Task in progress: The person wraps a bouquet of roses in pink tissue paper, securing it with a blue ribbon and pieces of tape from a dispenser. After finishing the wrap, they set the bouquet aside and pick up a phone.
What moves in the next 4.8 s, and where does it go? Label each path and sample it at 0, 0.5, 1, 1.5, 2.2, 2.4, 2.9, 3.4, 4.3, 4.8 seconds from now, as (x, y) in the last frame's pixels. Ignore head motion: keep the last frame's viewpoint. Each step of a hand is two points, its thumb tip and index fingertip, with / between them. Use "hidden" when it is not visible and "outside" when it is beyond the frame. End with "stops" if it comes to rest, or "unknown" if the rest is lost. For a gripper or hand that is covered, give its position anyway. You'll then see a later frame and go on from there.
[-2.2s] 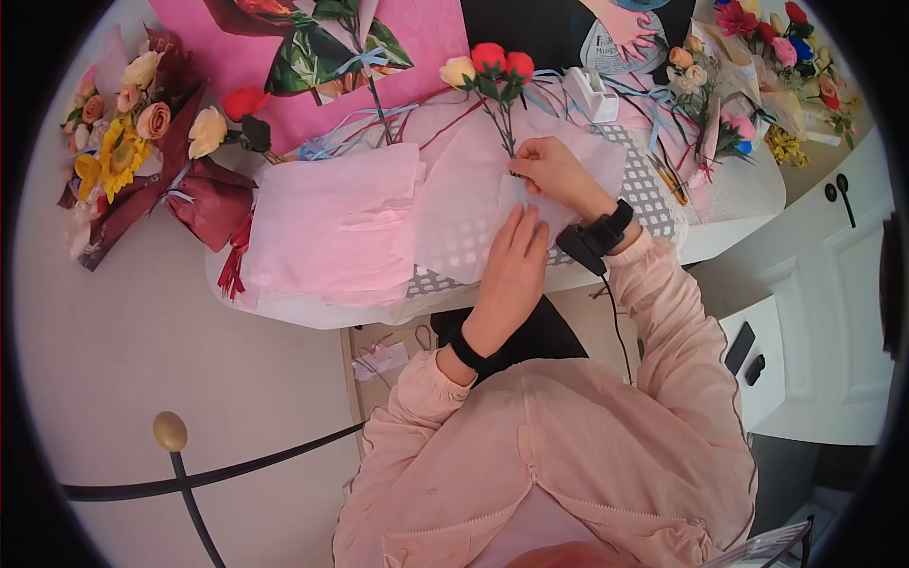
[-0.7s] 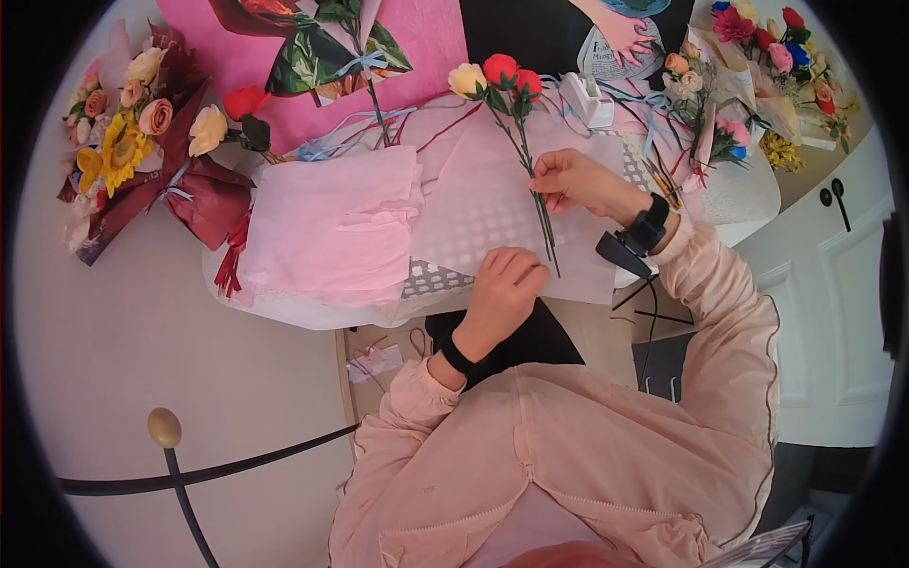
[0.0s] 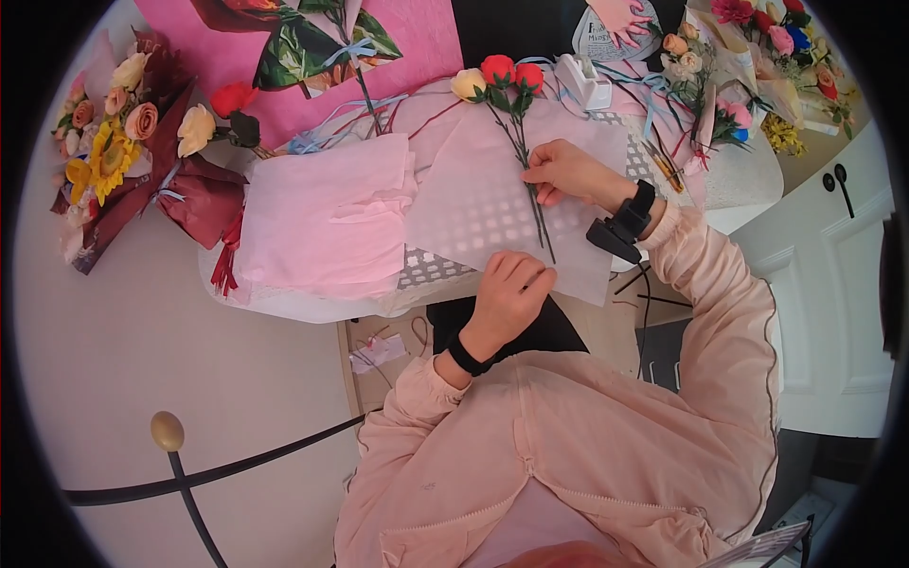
sheet of pink tissue paper: (508, 193) (514, 190) (516, 186) (517, 184) (520, 176) (521, 173) (521, 178) (534, 167) (539, 168) (548, 163)
left hand: (540, 284)/(549, 273) (559, 277)/(560, 270) (542, 234)/(532, 238) (541, 239)/(555, 222) (534, 240)/(538, 214) (505, 246)/(503, 231) (477, 267)/(481, 271) (529, 228)/(500, 201) (546, 244)/(495, 200) (544, 240)/(546, 228)
right hand: (523, 174)/(534, 179) (528, 177)/(539, 173) (527, 177)/(541, 173) (529, 177)/(543, 175) (565, 245)/(550, 214) (564, 242)/(547, 212) (558, 241)/(544, 216) (559, 242)/(546, 216) (559, 244)/(547, 217) (564, 242)/(566, 215)

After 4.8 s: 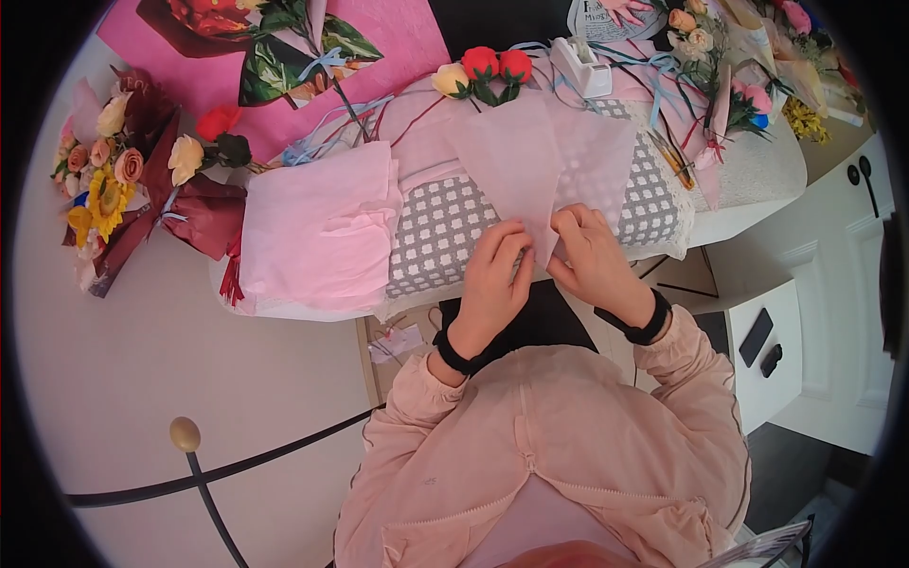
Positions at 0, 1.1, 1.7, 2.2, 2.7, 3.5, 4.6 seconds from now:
sheet of pink tissue paper: (531, 168) (547, 175) stops
left hand: (529, 252)/(530, 239) (535, 252)/(537, 238) (533, 250)/(537, 238) (532, 239)/(532, 223) (531, 235)/(530, 212) (525, 219)/(530, 193) (528, 227)/(519, 187)
right hand: (552, 253)/(551, 225) (601, 230)/(624, 209) (549, 257)/(546, 257) (568, 254)/(570, 266) (562, 249)/(586, 244) (549, 243)/(561, 241) (551, 244)/(564, 222)

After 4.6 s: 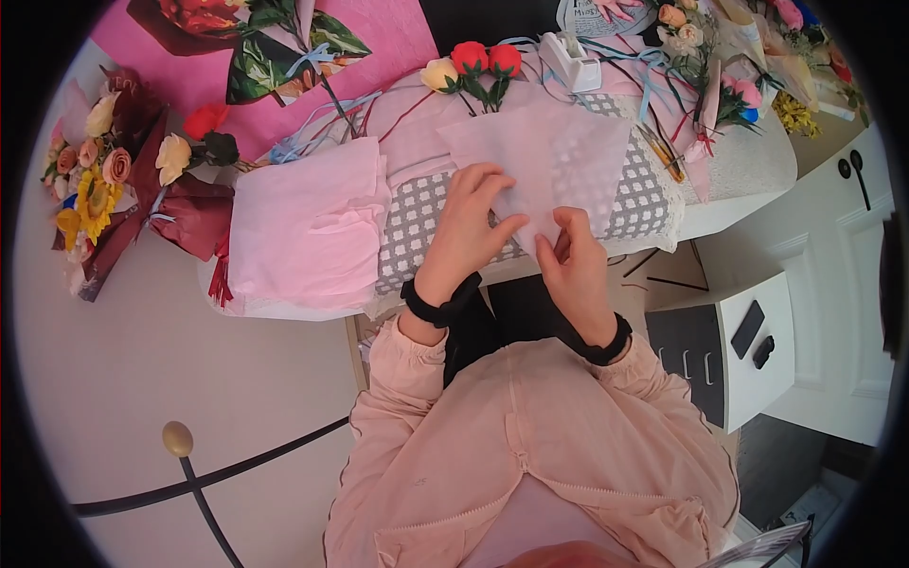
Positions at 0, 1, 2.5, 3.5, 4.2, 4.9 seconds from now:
left hand: (518, 220)/(508, 181) (514, 223)/(515, 195) (497, 223)/(502, 205) (505, 197)/(514, 174) (496, 106)/(486, 115) (469, 105)/(465, 85)
right hand: (541, 237)/(554, 215) (539, 236)/(554, 198) (528, 253)/(522, 233) stops

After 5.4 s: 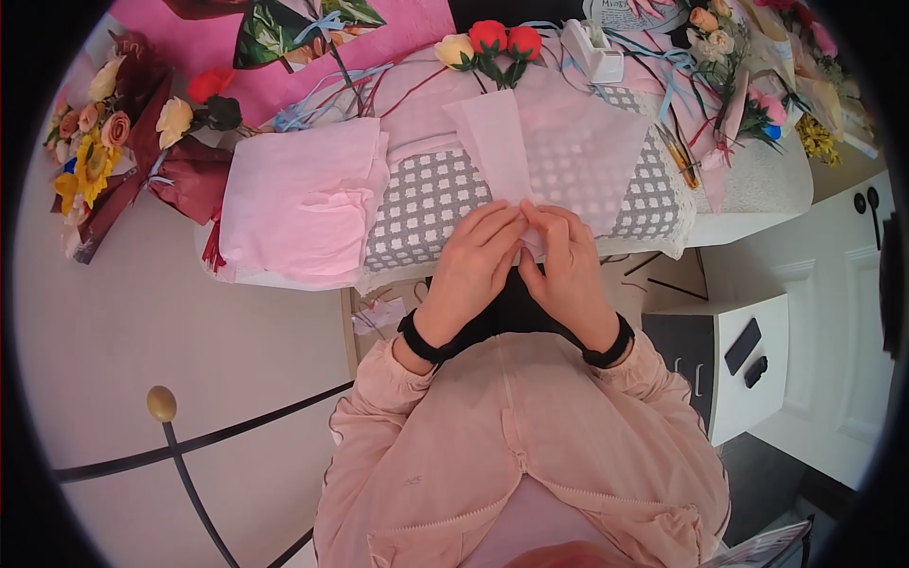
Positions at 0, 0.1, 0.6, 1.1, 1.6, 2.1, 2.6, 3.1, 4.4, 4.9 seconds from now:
sheet of pink tissue paper: (544, 153) (543, 153) (540, 152) (543, 149) (545, 156) (548, 158) (541, 146) (537, 139) (524, 136) (521, 136)
left hand: (513, 242)/(522, 220) (502, 237)/(512, 218) (506, 216)/(517, 200) (518, 227)/(527, 211) (525, 226)/(522, 215) (529, 218)/(521, 195) (526, 221)/(519, 199) (523, 218)/(513, 184) (521, 223)/(503, 187) (526, 236)/(514, 213)
right hand: (530, 249)/(534, 200) (528, 250)/(532, 202) (524, 244)/(528, 203) (532, 228)/(533, 207) (614, 236)/(615, 233) (574, 223)/(566, 222) (559, 198)/(555, 175) (555, 182)/(550, 162) (531, 187)/(545, 138) (533, 181)/(538, 135)

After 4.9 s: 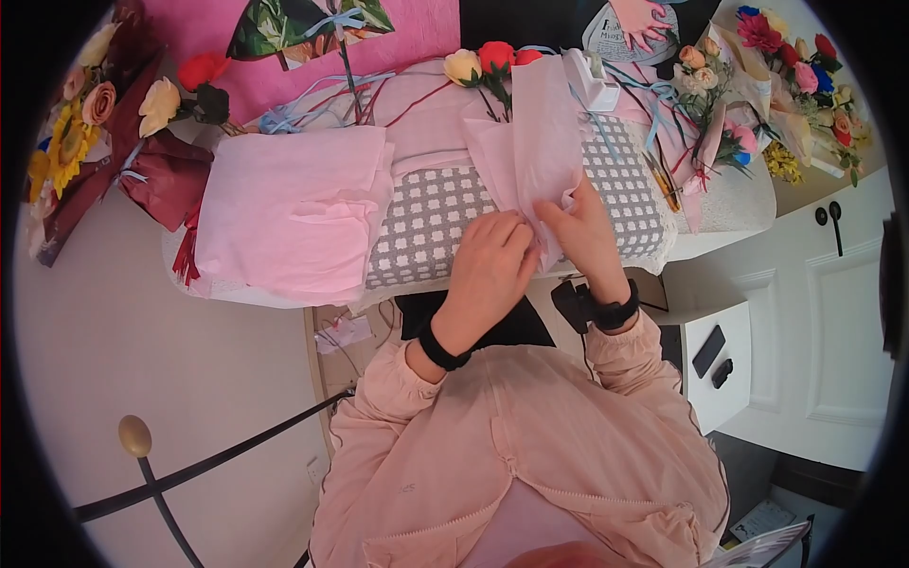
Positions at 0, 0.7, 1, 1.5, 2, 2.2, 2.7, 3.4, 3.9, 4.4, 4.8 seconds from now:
sheet of pink tissue paper: (535, 159) (529, 174) (516, 177) (519, 185) (484, 188) (479, 184) (479, 182) (490, 194) stops
left hand: (535, 255)/(527, 233) (485, 265)/(488, 241) (485, 256)/(491, 229) (461, 271)/(476, 247) (469, 273)/(466, 256) (468, 265)/(465, 255) (467, 265)/(464, 255) (463, 289)/(470, 252) (476, 281)/(470, 257) (475, 279)/(467, 262) (472, 271)/(466, 262)
right hand: (544, 203)/(548, 159) (537, 217)/(526, 186) (556, 255)/(522, 190) (564, 146)/(536, 114) (529, 163)/(510, 151) (507, 149)/(478, 136) (500, 150)/(490, 145) (508, 147)/(498, 151) (518, 157)/(501, 155) (512, 154)/(488, 138) (525, 149)/(511, 143)

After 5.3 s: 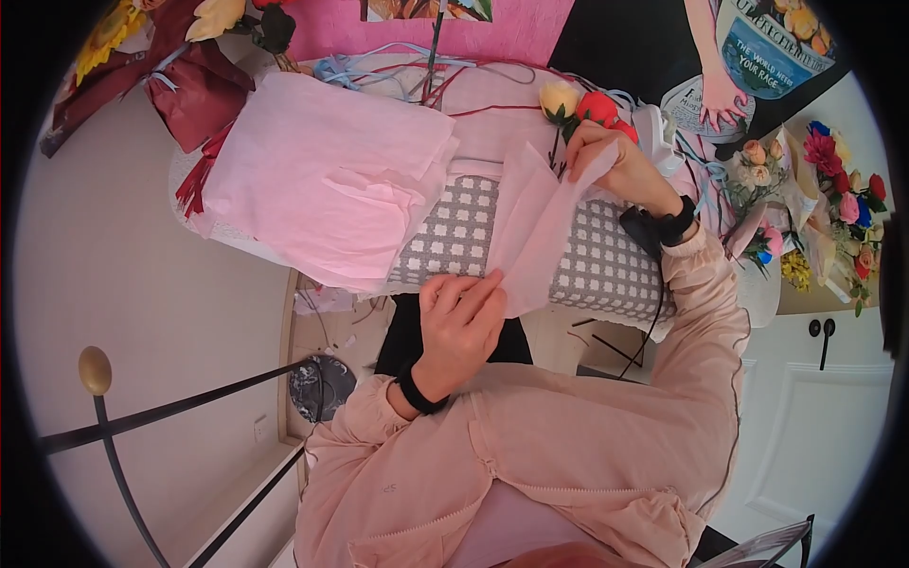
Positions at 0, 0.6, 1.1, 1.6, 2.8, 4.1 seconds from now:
left hand: (489, 309)/(497, 294) (492, 314)/(499, 299) (499, 310)/(496, 300) (498, 299)/(491, 302) (501, 295)/(498, 290) (498, 290)/(473, 273)
right hand: (581, 183)/(576, 180) (616, 202)/(591, 189) (587, 195)/(568, 174) (570, 192)/(561, 173) (584, 181)/(581, 184) (585, 171)/(600, 165)

